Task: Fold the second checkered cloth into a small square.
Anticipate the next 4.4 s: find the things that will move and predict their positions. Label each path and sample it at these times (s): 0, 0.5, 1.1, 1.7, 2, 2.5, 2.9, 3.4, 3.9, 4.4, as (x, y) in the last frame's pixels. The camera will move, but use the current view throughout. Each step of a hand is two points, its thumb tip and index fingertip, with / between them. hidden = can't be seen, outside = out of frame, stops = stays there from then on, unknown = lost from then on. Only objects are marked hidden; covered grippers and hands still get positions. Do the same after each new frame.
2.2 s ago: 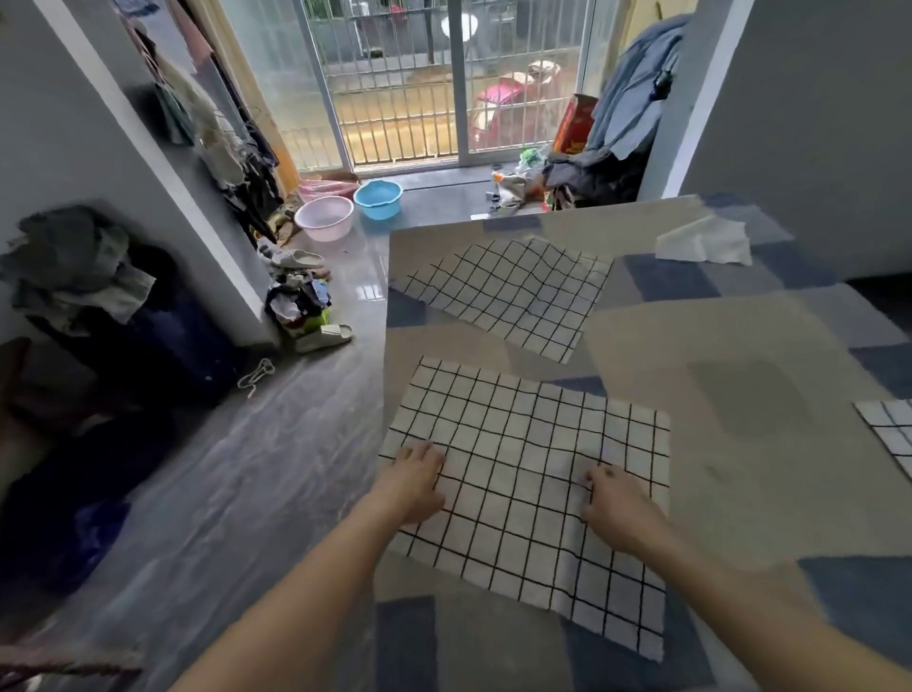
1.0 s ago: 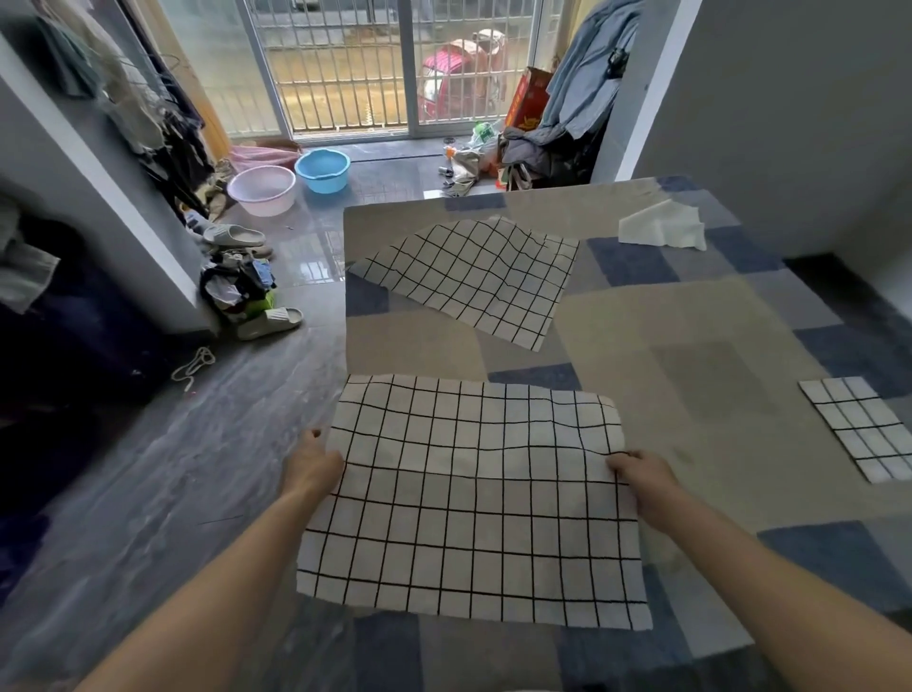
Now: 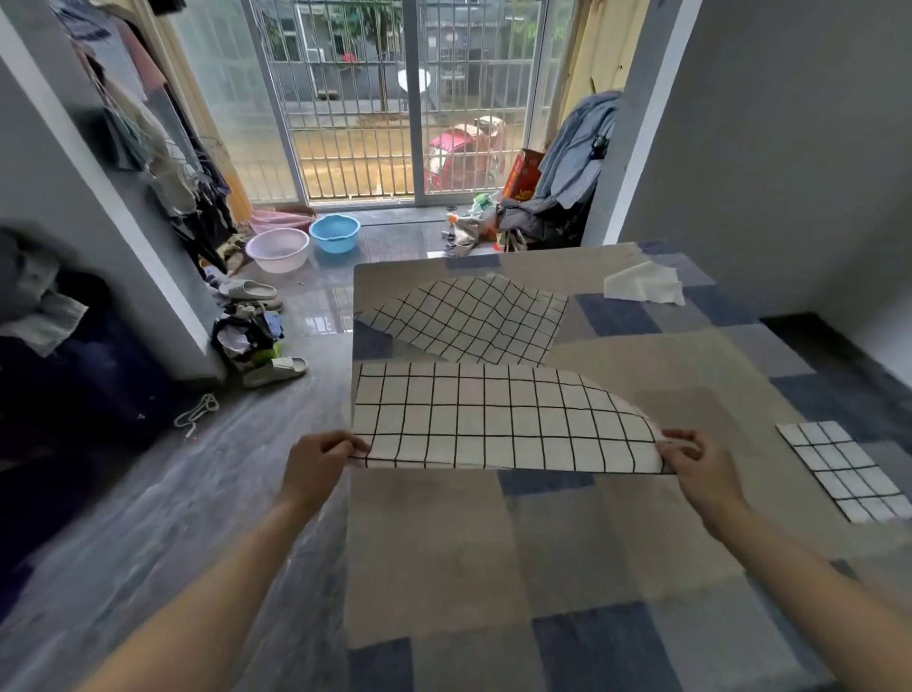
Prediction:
white black-grid checkered cloth: (499, 421) (494, 519) (502, 517) (499, 515) (499, 515) (499, 515) (500, 516) (523, 517) (566, 513) (565, 507)
left hand: (344, 449)/(368, 451) (341, 544)/(349, 557) (481, 543)/(491, 501) (474, 544)/(472, 496) (472, 541)/(472, 496) (389, 542)/(390, 503) (355, 546)/(342, 567) (439, 473)/(427, 486) (521, 530)/(528, 517) (519, 572)/(529, 540)
right hand: (662, 447)/(662, 437) (642, 540)/(648, 527) (504, 527)/(505, 488) (529, 508)/(535, 473) (492, 535)/(496, 500) (571, 523)/(576, 489) (568, 522)/(575, 489) (430, 565)/(459, 528) (572, 533)/(570, 553) (633, 540)/(645, 541)

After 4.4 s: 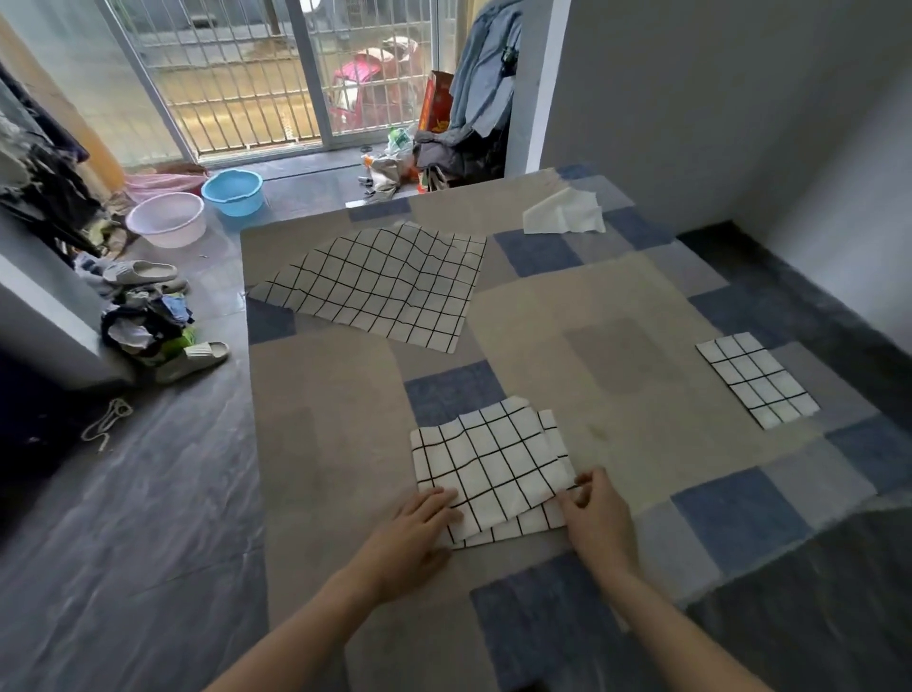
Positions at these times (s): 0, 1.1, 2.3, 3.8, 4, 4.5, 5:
left hand: (452, 547)/(461, 510) (450, 548)/(457, 507) (444, 541)/(455, 447) (526, 465)/(514, 429) (514, 491)/(512, 453) (430, 483)/(400, 446) (450, 514)/(436, 499)
right hand: (563, 491)/(574, 489) (573, 494)/(578, 509) (456, 458)/(457, 431) (540, 474)/(544, 439) (539, 475)/(543, 443) (539, 473)/(542, 435) (515, 517)/(506, 503)

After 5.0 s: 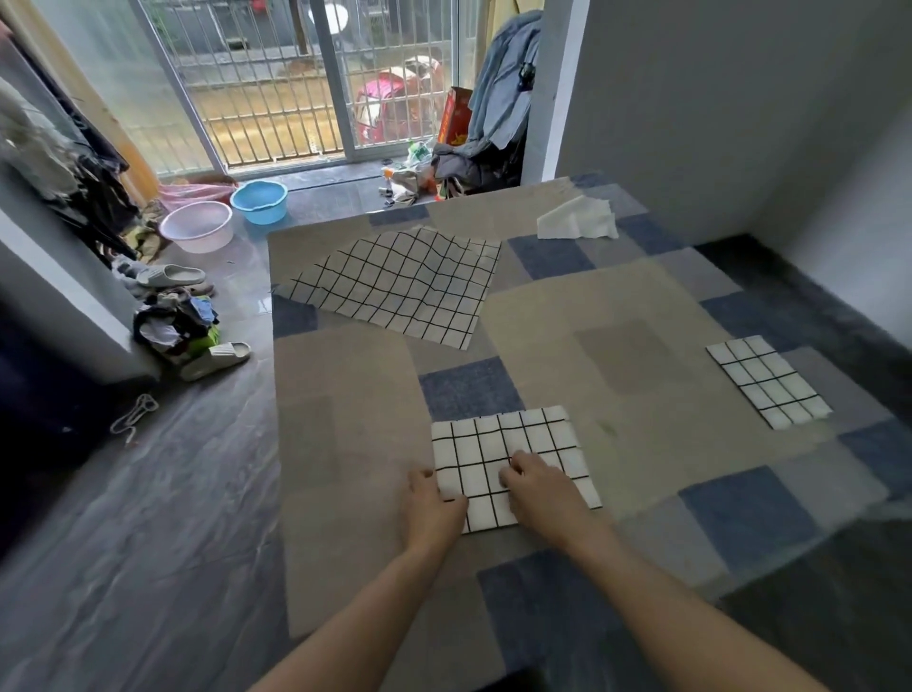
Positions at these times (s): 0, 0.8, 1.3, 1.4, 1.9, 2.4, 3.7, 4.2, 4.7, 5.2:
white black-grid checkered cloth: (510, 465) (494, 435) (507, 373) (507, 421) (516, 454) (510, 448) stops
left hand: (460, 498)/(447, 484) (464, 375)/(471, 376) (461, 412)/(467, 413) (464, 491)/(474, 479) (462, 476)/(464, 469) (476, 470)/(442, 437) (517, 481)/(497, 434) (486, 484)/(476, 444) (521, 434)/(501, 411) (512, 482)/(473, 434)
right hand: (523, 503)/(514, 490) (510, 379)/(484, 345) (554, 402)/(557, 397) (564, 461)/(568, 451) (552, 443)/(545, 434) (534, 420)/(528, 413) (530, 415)/(520, 393) (514, 449)/(503, 417) (515, 451)/(503, 417) (522, 454)/(511, 420)

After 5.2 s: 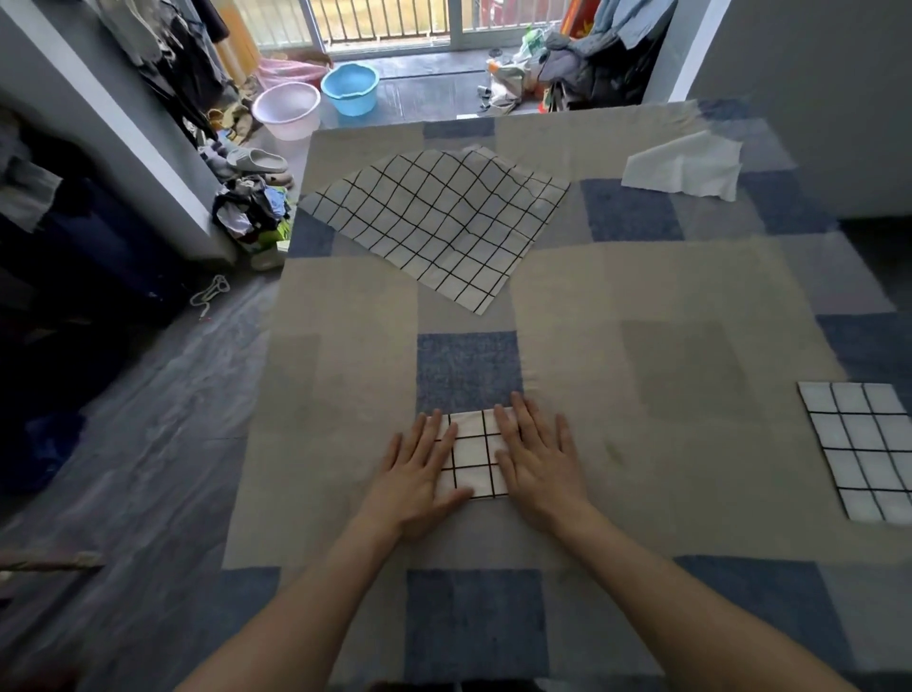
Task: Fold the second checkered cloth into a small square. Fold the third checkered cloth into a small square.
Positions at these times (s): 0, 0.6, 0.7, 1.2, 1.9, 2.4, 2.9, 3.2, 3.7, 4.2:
white black-grid checkered cloth: (479, 454) (479, 454) (479, 454) (480, 462) (463, 497) (583, 483) (873, 409) (843, 298) (817, 318) (826, 316)
left hand: (472, 489)/(451, 419) (472, 483)/(450, 417) (471, 482)/(452, 418) (441, 456)/(450, 429) (424, 491)/(422, 495) (567, 455)/(578, 440) (788, 417)/(782, 406) (666, 439)/(632, 389) (665, 437)/(629, 384) (660, 433)/(628, 381)
right hand: (503, 454)/(505, 411) (476, 525)/(489, 487) (528, 528)/(547, 490) (468, 497)/(512, 490) (484, 492)/(504, 478) (592, 465)/(595, 433) (902, 401)/outside (878, 293)/(879, 294) (855, 317)/(862, 311) (851, 347)/(833, 333)

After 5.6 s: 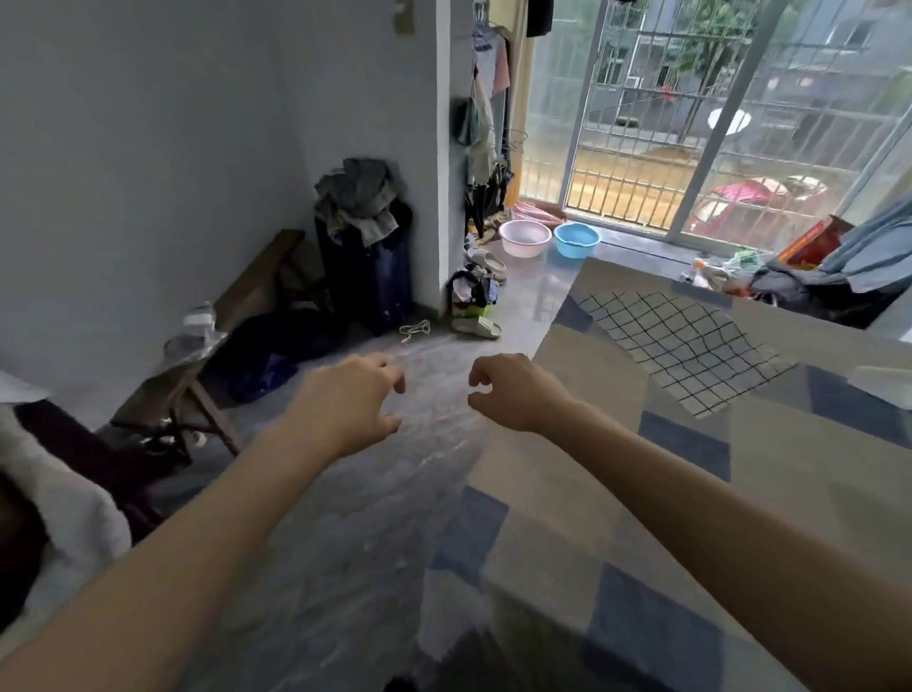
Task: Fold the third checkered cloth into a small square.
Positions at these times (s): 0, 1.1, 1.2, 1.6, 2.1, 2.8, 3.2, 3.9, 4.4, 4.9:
white black-grid checkered cloth: (684, 347) (684, 347) (684, 347) (684, 347) (684, 347) (658, 372) (660, 372) (871, 281) (685, 348) (654, 353)
left hand: (408, 411)/(407, 381) (404, 252)/(416, 248) (431, 261)/(442, 260) (526, 289)/(533, 294) (594, 291)/(617, 279) (704, 304)/(695, 310) (708, 307)/(697, 320) (874, 187)/(863, 204) (663, 284)/(654, 285) (660, 292)/(644, 303)
right hand: (471, 391)/(470, 380) (457, 263)/(466, 262) (470, 277)/(481, 278) (558, 332)/(572, 336) (616, 343)/(637, 350) (651, 366)/(675, 383) (695, 365)/(689, 392) (908, 256)/(892, 262) (643, 354)/(645, 352) (649, 364)/(645, 363)

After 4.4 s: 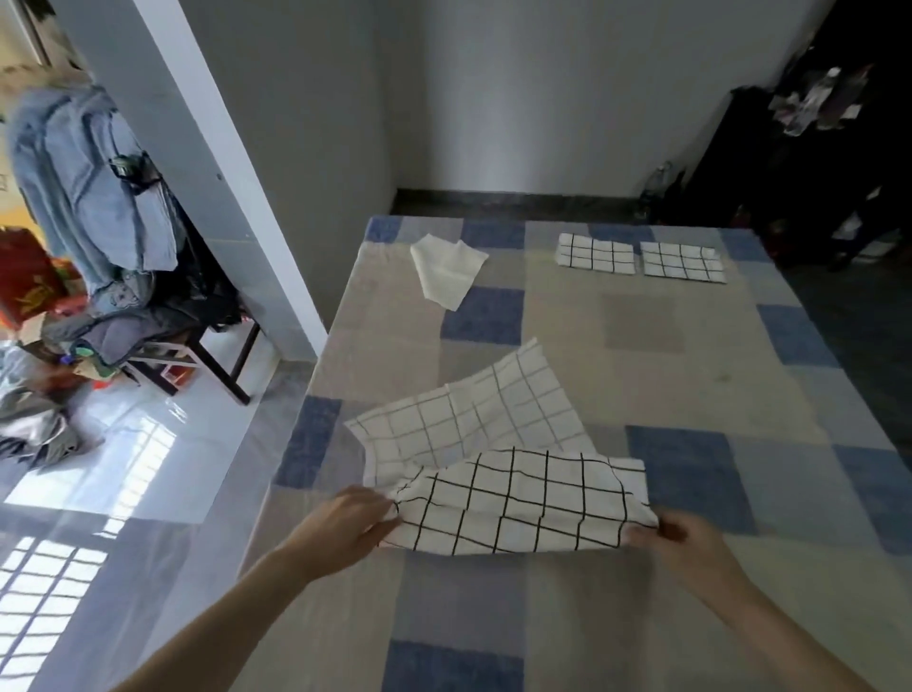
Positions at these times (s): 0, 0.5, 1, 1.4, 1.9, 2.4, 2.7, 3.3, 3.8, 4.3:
white black-grid checkered cloth: (502, 471) (499, 515) (468, 497) (467, 491) stops
left hand: (402, 513)/(378, 530) (402, 517)/(412, 544) (359, 495)/(367, 505) (361, 473)/(363, 486) (414, 476)/(407, 447) (462, 509)/(460, 467) (462, 512)/(459, 466) (470, 513)/(448, 460) (413, 481)/(379, 447) (397, 473)/(378, 441)
right hand: (628, 540)/(626, 538) (619, 527)/(611, 534) (546, 455)/(549, 431) (554, 460)/(568, 433) (553, 453)/(566, 433) (565, 455)/(579, 438) (573, 491)/(588, 456) (434, 462)/(431, 434) (472, 446)/(474, 412) (474, 445)/(474, 412)

